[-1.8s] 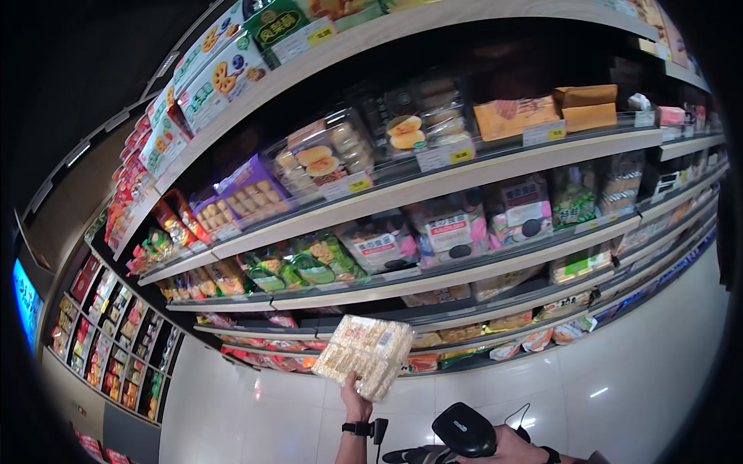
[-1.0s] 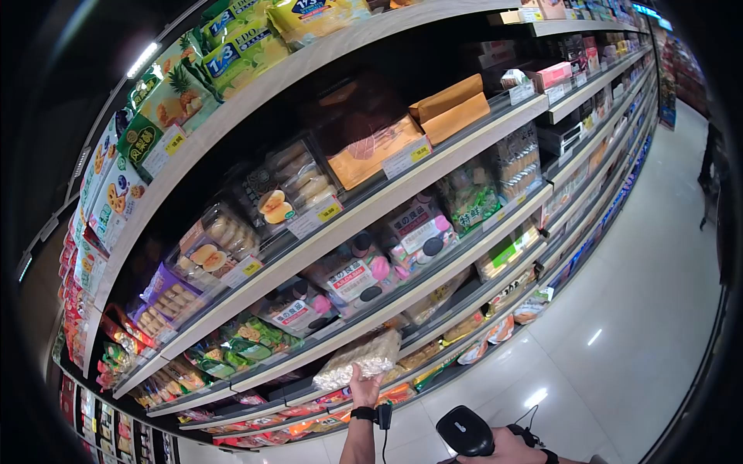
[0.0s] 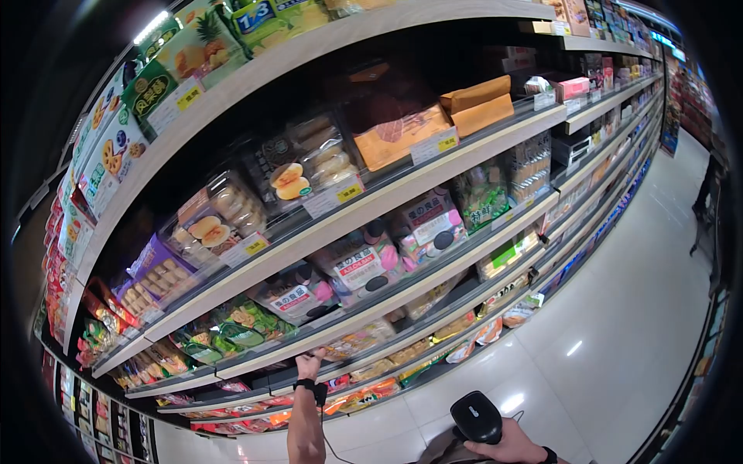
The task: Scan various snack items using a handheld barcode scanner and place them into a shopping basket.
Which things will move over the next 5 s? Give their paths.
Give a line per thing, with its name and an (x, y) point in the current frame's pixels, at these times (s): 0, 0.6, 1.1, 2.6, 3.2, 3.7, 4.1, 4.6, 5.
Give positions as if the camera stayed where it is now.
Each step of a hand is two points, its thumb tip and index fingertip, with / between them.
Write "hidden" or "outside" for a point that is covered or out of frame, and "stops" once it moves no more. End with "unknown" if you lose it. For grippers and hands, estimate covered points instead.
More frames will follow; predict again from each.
black handheld barcode scanner: (476, 418) (430, 439) (431, 443) (345, 361) (379, 349) (375, 372) (406, 386) (378, 418) (417, 403)
left hand: (322, 349)/(315, 343) (291, 352)/(288, 350) (302, 371)/(287, 371) outside (310, 385)/(292, 377) (322, 376)/(323, 376) (322, 429)/(318, 430) outside outside
right hand: (467, 443)/(472, 435) (418, 463)/(428, 450) outside/(421, 454) (350, 375)/(351, 362) (368, 351)/(372, 341) (365, 358)/(365, 359) (402, 396)/(400, 386) (390, 426)/(386, 420) (428, 416)/(423, 405)

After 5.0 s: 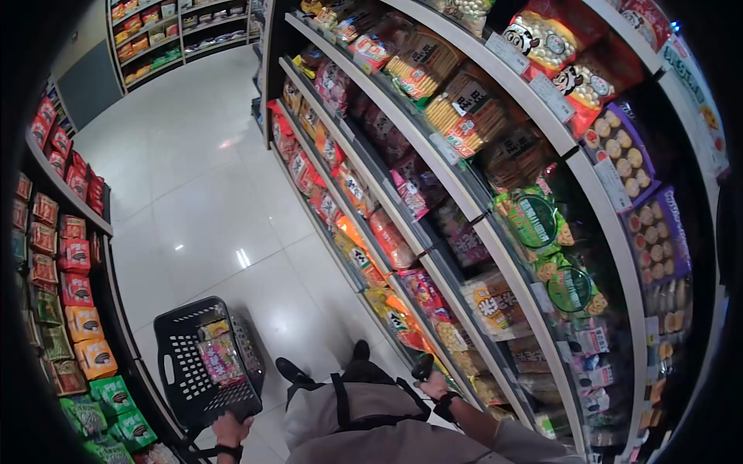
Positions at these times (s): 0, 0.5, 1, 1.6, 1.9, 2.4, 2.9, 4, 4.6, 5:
black handheld barcode scanner: (423, 367) (391, 382) (380, 311) (375, 296) (376, 307) (378, 329) (337, 261) (311, 188) (313, 164) (341, 174)
black wheeled shopping basket: (209, 362) (188, 341) (199, 324) (199, 315) stops
clear pack of golden-brown grain bars: (221, 360) (221, 360) (221, 360) (221, 360) (221, 360) (207, 311) (196, 271) (214, 177) (203, 119) (227, 133)
left hand: (247, 422)/(227, 419) (242, 387)/(232, 389) (238, 404)/(222, 398) (212, 318)/(206, 319) (223, 304)/(216, 304) (225, 304)/(222, 297) (195, 282)/(184, 275) (196, 225)/(193, 223) (151, 210)/(159, 214) (187, 213)/(188, 190)
right hand: (413, 382)/(420, 372) (386, 392)/(394, 385) (375, 325)/(380, 315) (371, 308)/(374, 302) (373, 321)/(378, 318) (371, 341)/(379, 345) (333, 270)/(338, 265) (298, 192)/(303, 199) (285, 183)/(299, 166) (294, 199)/(310, 183)

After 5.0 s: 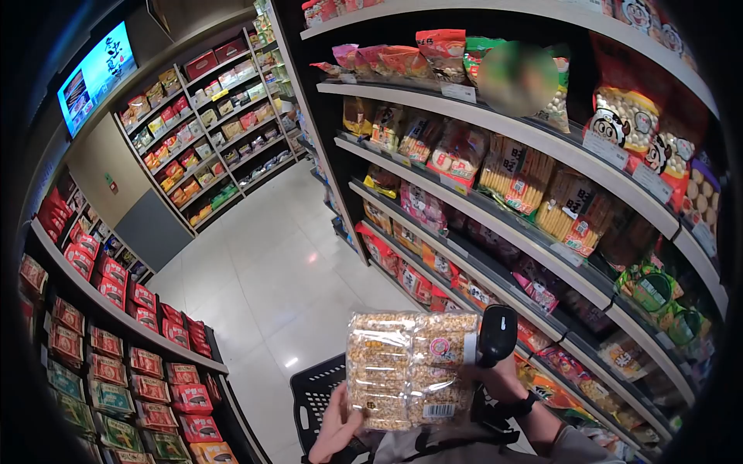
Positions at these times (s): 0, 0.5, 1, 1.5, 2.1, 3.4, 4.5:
black handheld barcode scanner: (497, 333) (497, 368) (442, 446) (436, 444) hidden (589, 396) (593, 399)
clear pack of golden-brown grain bars: (412, 370) (395, 365) (341, 339) (328, 341) (328, 336) (572, 310) hidden
left hand: (370, 406)/(357, 380) (361, 393)/(350, 379) (324, 376)/(311, 366) (315, 378)/(302, 369) (315, 373)/(302, 364) (571, 330)/(565, 320) (518, 347)/(514, 349)
right hand: (464, 368)/(472, 348) (471, 398)/(477, 383) outside/(428, 451) outside/(421, 442) unknown

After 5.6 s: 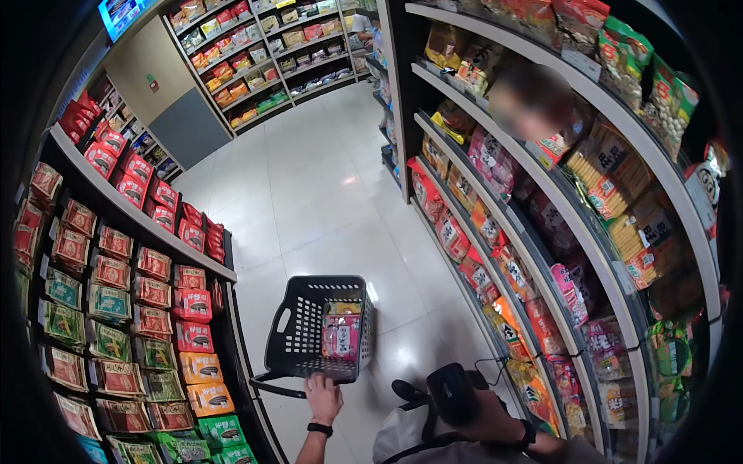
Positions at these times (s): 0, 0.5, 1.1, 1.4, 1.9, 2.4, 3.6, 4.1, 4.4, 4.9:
black handheld barcode scanner: (453, 393) (396, 273) (392, 205) (405, 217) (425, 278) (388, 242) (535, 187) (540, 187) (549, 215) (547, 220)
black wheeled shopping basket: (322, 328) (305, 224) (300, 216) (380, 184) stops
pink rice cracker bag: (341, 336) (341, 336) (341, 336) (341, 336) (323, 343) (314, 329) (464, 198) (435, 234) (391, 227) (430, 215)
left hand: (332, 383)/(321, 376) (304, 367)/(289, 371) (285, 365)/(274, 365) (329, 305)/(321, 311) (345, 296)/(343, 293) (319, 294)/(318, 300) (394, 210)/(414, 185) (413, 226)/(420, 213) (374, 214)/(367, 210) (411, 205)/(405, 194)
right hand: (443, 410)/(445, 383) (397, 292)/(396, 275) (388, 215)/(392, 207) (393, 227)/(404, 224) (408, 284)/(423, 285) (376, 252)/(388, 246) (511, 201)/(531, 175) (526, 201)/(528, 190) (523, 221)/(533, 212) (515, 237)/(533, 210)

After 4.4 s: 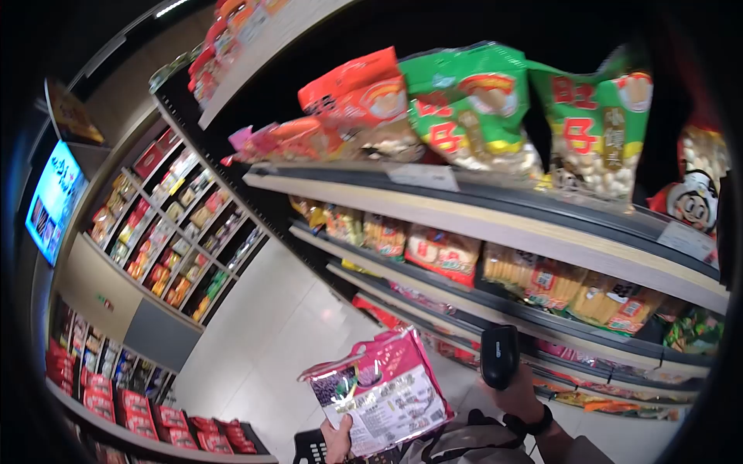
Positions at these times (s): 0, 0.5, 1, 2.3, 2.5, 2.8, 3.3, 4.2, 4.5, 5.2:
black handheld barcode scanner: (499, 355) (496, 373) (529, 376) (495, 381) (499, 380) (476, 413) (459, 436) (463, 438) (485, 436) (615, 427)
pink rice cracker bag: (378, 392) (393, 390) (429, 389) (393, 382) (385, 380) (328, 366) (321, 364) (384, 369) (465, 350) (476, 312)
left hand: (347, 419)/(342, 410) (359, 435)/(353, 416) (388, 435)/(373, 406) (362, 432)/(353, 409) (349, 430)/(340, 408) (316, 417)/(296, 396) (309, 411)/(288, 393) (350, 398)/(348, 386) (451, 372)/(442, 361) (493, 326)/(463, 297)
right hand: (474, 382)/(480, 366) (466, 415)/(478, 369) (500, 413)/(518, 365) (478, 418)/(488, 378) (473, 419)/(482, 382) (477, 437)/(478, 418) outside/(459, 444) outside/(464, 444) (485, 463)/(481, 440) outside/(574, 443)

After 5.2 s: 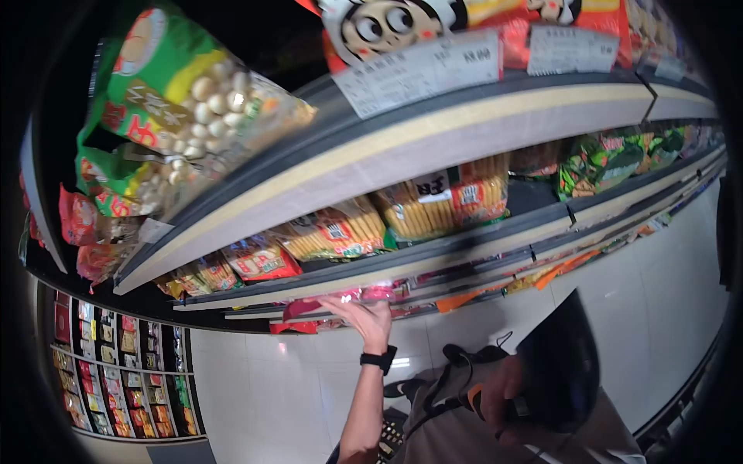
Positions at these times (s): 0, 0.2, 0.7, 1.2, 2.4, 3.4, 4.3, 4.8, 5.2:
black handheld barcode scanner: (557, 365) (651, 340) (469, 326) (467, 333) (404, 439) outside (288, 399) (345, 359) (354, 348)
black wheeled shopping basket: (389, 438) (389, 438) hidden hidden outside outside outside (368, 457) (368, 457)
pink rice cracker bag: (346, 302) (368, 283) hidden hidden (360, 308) hidden hidden hidden hidden
yellow snack bag: hidden hidden hidden hidden (368, 451) (368, 451) (368, 451) (368, 451) (368, 436)
left hand: (381, 296)/(329, 293) (376, 268)/(353, 253) (368, 242)/(351, 235) (358, 270)/(327, 255) outside outside outside (364, 438)/(371, 439) (384, 425)/(390, 429)
right hand: (513, 439)/(498, 418) (547, 463)/(540, 443) outside outside/(458, 462) (421, 458)/(401, 445) outside (301, 412)/(296, 410) (354, 365)/(346, 360) (360, 357)/(359, 348)

